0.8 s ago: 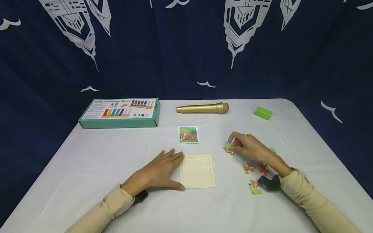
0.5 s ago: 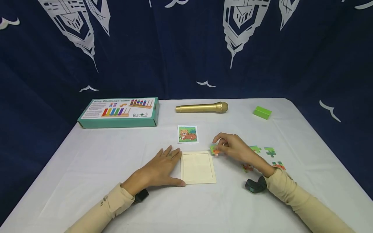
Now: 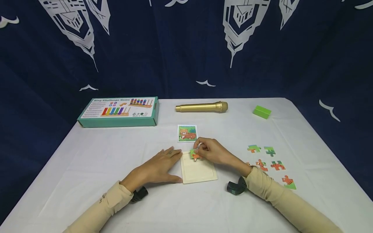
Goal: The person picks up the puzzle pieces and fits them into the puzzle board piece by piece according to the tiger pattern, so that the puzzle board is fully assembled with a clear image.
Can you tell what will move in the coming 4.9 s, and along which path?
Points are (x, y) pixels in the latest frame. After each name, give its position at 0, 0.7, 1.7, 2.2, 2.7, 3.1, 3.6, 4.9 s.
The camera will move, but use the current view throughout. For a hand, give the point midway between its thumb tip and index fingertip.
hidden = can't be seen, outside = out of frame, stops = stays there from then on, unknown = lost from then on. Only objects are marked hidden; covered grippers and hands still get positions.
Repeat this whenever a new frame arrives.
green and orange corner puzzle piece: (195, 155) (187, 159) stops
green puzzle piece with tiger ear: (254, 149) (254, 149) (254, 149) (254, 149) (254, 149) (254, 149) (255, 147) (196, 155)
right hand: (199, 151) (192, 154) (191, 153) (225, 143) (260, 148) (262, 150) (263, 148) (203, 152)

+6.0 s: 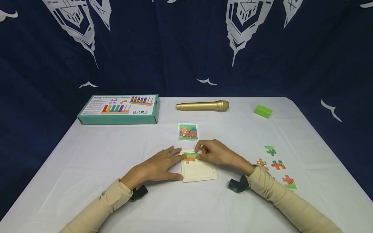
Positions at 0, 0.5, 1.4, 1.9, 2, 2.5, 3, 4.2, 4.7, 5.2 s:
green leafy corner puzzle piece: (270, 150) (270, 150) (270, 150) (270, 150) (270, 150) (272, 150) (272, 142) (224, 142) (206, 152) (205, 154)
right hand: (201, 156) (201, 157) (241, 143) (273, 143) (275, 147) (275, 153) (275, 144) (229, 141) (212, 150) (209, 153)

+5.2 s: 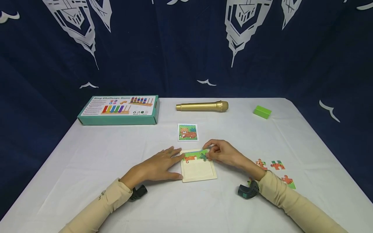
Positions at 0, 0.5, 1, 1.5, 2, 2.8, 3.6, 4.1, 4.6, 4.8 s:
tiger cheek edge puzzle piece: (248, 166) (248, 166) (248, 166) (248, 166) (248, 166) (248, 166) (248, 166) (243, 159) (222, 153) (212, 156)
right hand: (209, 153) (209, 154) (209, 155) (209, 156) (214, 149) (253, 166) (255, 164) (251, 159) (227, 151) (217, 153)

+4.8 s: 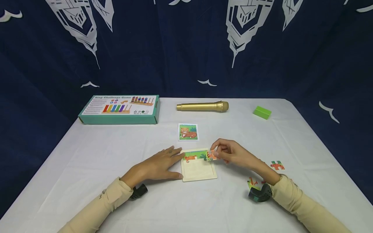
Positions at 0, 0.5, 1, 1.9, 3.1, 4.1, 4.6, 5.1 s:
tiger cheek edge puzzle piece: (212, 155) (193, 160) (189, 162) stops
orange tiger face puzzle piece: (262, 165) (262, 165) (262, 165) (262, 165) (262, 165) (261, 165) (260, 164) (249, 165)
right hand: (217, 153) (199, 159) (196, 161) (195, 163) (255, 157) (265, 165) (264, 162) (253, 159)

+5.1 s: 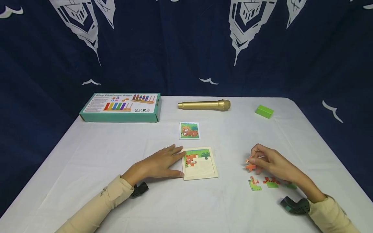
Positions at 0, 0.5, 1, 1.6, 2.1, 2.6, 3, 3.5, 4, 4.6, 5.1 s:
orange tiger face puzzle piece: (251, 164) (227, 156) (213, 155) (203, 160) (198, 161) stops
right hand: (255, 159) (231, 152) (218, 152) (207, 156) (202, 158) (202, 158) (202, 158) (202, 158) (225, 153) (264, 148) (280, 160)

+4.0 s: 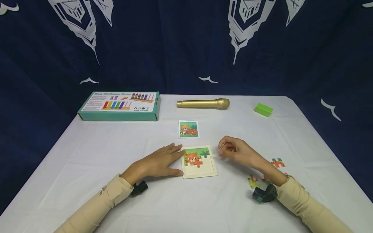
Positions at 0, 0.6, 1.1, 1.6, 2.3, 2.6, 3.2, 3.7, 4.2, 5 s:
orange and teal tiger body puzzle piece: (278, 162) (278, 162) (278, 162) (277, 160) (276, 158) (277, 151) (275, 149) (245, 151) (221, 153) (210, 156)
right hand: (224, 151) (263, 146) (278, 159) (278, 161) (278, 160) (279, 153) (277, 149) (251, 148) (228, 151) (216, 154)

